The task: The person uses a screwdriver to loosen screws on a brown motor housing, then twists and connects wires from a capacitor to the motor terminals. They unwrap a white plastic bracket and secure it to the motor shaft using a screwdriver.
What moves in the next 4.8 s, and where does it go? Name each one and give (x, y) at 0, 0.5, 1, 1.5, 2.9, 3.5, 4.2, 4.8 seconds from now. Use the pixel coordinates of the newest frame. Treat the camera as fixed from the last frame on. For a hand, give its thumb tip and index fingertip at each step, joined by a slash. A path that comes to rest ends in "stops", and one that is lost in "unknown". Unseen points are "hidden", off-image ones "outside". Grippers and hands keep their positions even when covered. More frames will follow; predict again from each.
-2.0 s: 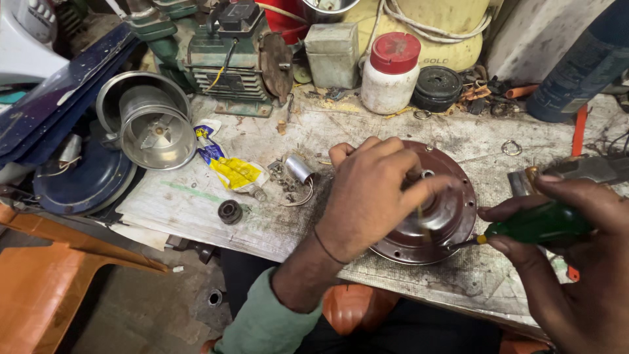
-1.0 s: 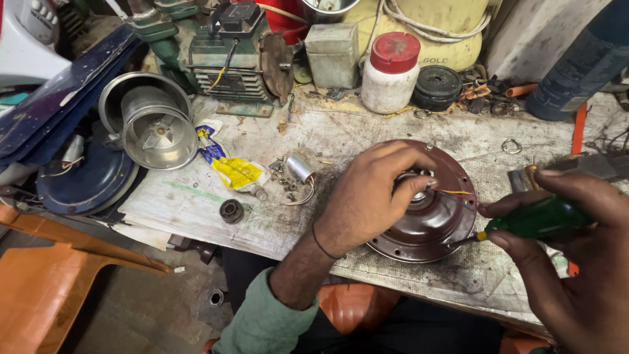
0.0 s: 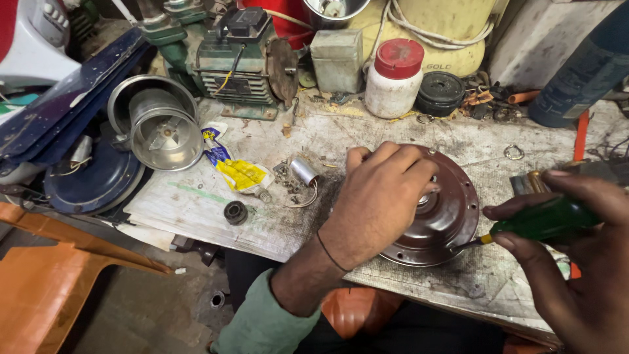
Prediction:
left hand: (431, 191)/(429, 177) (454, 177)/(425, 173) (423, 189)/(444, 173) (379, 177)/(393, 164) (452, 195)/(423, 170) (424, 190)/(439, 173) (437, 186)/(440, 142) (426, 187)/(440, 163)

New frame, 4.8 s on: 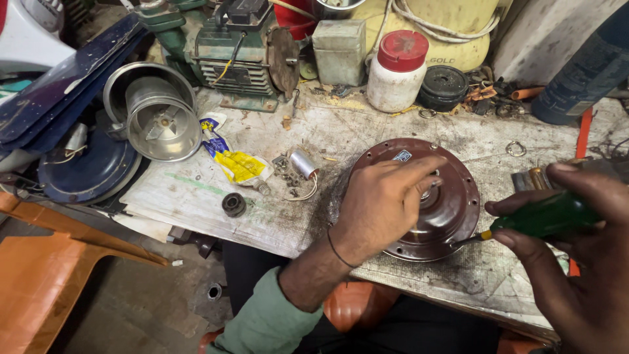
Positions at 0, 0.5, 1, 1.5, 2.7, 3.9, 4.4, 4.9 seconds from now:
green-handled screwdriver: (526, 222) (525, 223) (530, 219) (530, 222) (531, 216) (480, 211) (469, 214) (437, 217)
left hand: (426, 183)/(442, 158) (435, 196)/(392, 116) (199, 188)/(193, 118) (179, 302)/(118, 209) (412, 228)/(399, 135) (422, 259)/(398, 234) (414, 250)/(403, 236) (414, 254)/(406, 237)
right hand: (505, 236)/(559, 169) (505, 235)/(560, 171) (511, 228)/(560, 163) (508, 234)/(561, 166) (511, 226)/(561, 158) (472, 222)/(548, 176) (464, 230)/(531, 171) (458, 217)/(456, 188)

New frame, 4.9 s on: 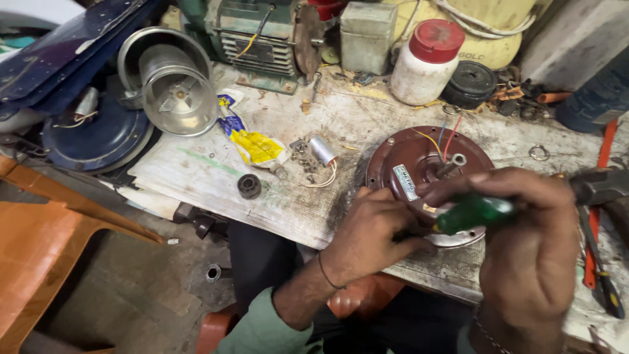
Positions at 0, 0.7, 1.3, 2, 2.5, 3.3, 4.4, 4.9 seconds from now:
green-handled screwdriver: (464, 216) (496, 210) (474, 218) (527, 213) (533, 211) (553, 216) (527, 228) (523, 222)
left hand: (422, 251)/(416, 234) (422, 259)/(410, 235) (415, 247)/(419, 176) (424, 234)/(396, 153) (422, 232)/(392, 163) (361, 204)/(378, 186) (435, 248)/(448, 234) (432, 246)/(441, 237)
right hand: (488, 218)/(487, 188) (541, 197)/(490, 213) (458, 233)/(489, 189) (509, 224)/(560, 182) (515, 218)/(532, 201) (554, 226)/(566, 213) (520, 234)/(525, 220) (516, 230)/(581, 173)

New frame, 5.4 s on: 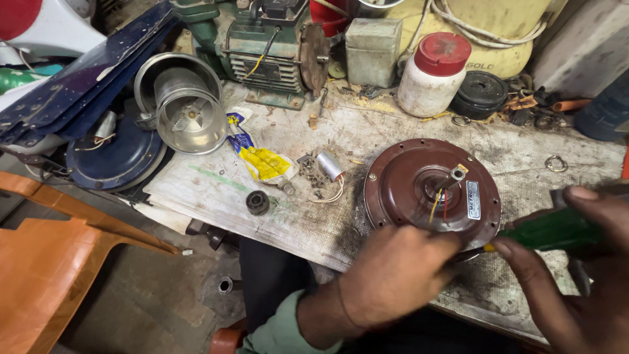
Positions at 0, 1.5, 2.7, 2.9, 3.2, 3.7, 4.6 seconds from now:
green-handled screwdriver: (529, 236) (571, 222) (534, 244) (521, 242) (510, 237) (556, 243) (552, 235)
left hand: (455, 274)/(451, 254) (374, 222)/(393, 180) (435, 253)/(445, 238) (431, 250)/(447, 233) (435, 254)/(448, 234) (428, 267)/(419, 176) (437, 269)/(419, 182)
right hand: (511, 248)/(576, 197) (557, 228)/(564, 211) (518, 245)/(522, 222) (508, 254)/(590, 191) (500, 262)/(569, 221) (607, 221)/(546, 247) (524, 243)/(541, 223)

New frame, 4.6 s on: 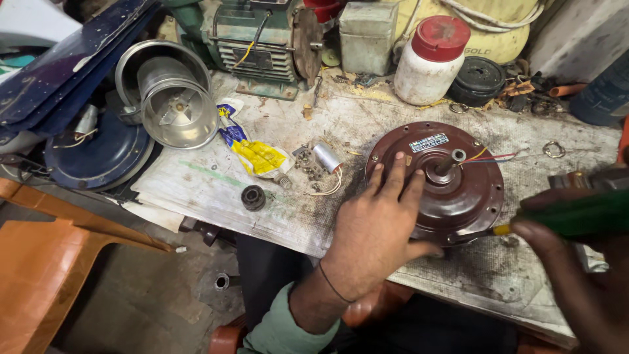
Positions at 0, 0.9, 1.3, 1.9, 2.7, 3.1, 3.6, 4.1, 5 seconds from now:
green-handled screwdriver: (550, 221) (526, 199) (523, 192) stops
left hand: (436, 258)/(417, 171) (450, 164)/(447, 152) (479, 171)/(438, 155) (447, 172)/(453, 153) (450, 162)/(457, 149) (453, 157)/(448, 147) (447, 166)/(449, 157) (462, 159)/(452, 146) (449, 168)/(447, 160)
right hand: (522, 229)/(538, 209) (528, 225)/(542, 201) (500, 234)/(529, 205) (488, 244)/(516, 207) (483, 250)/(509, 212) (482, 251)/(508, 209) stops

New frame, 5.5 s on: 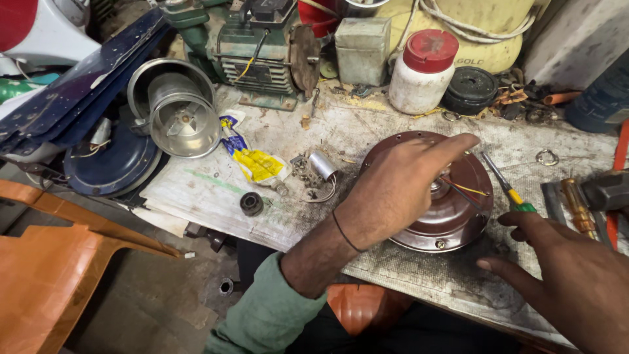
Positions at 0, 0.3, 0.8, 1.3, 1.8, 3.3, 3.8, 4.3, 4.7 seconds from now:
brown round motor housing: (428, 191) (429, 190) (428, 193) (426, 192) (426, 193) (432, 207) stops
silver capacitor with white wires: (322, 164) (322, 164) (322, 164) (322, 164) (322, 164) (322, 164) (322, 164) (335, 159) (410, 207)
left hand: (440, 177)/(473, 132) (454, 177)/(453, 132) (457, 175)/(442, 158) (445, 176)/(448, 151) (452, 182)/(444, 151) (324, 171)/(326, 133) (311, 184)/(338, 167) (334, 160)/(341, 153) (400, 214)/(414, 201)
right hand: (480, 262)/(509, 219) (478, 261)/(508, 219) (472, 264)/(505, 222) (464, 258)/(496, 213) (462, 262)/(496, 212) (471, 274)/(517, 203) (468, 281)/(512, 211) (466, 265)/(506, 204) (444, 255)/(448, 208)

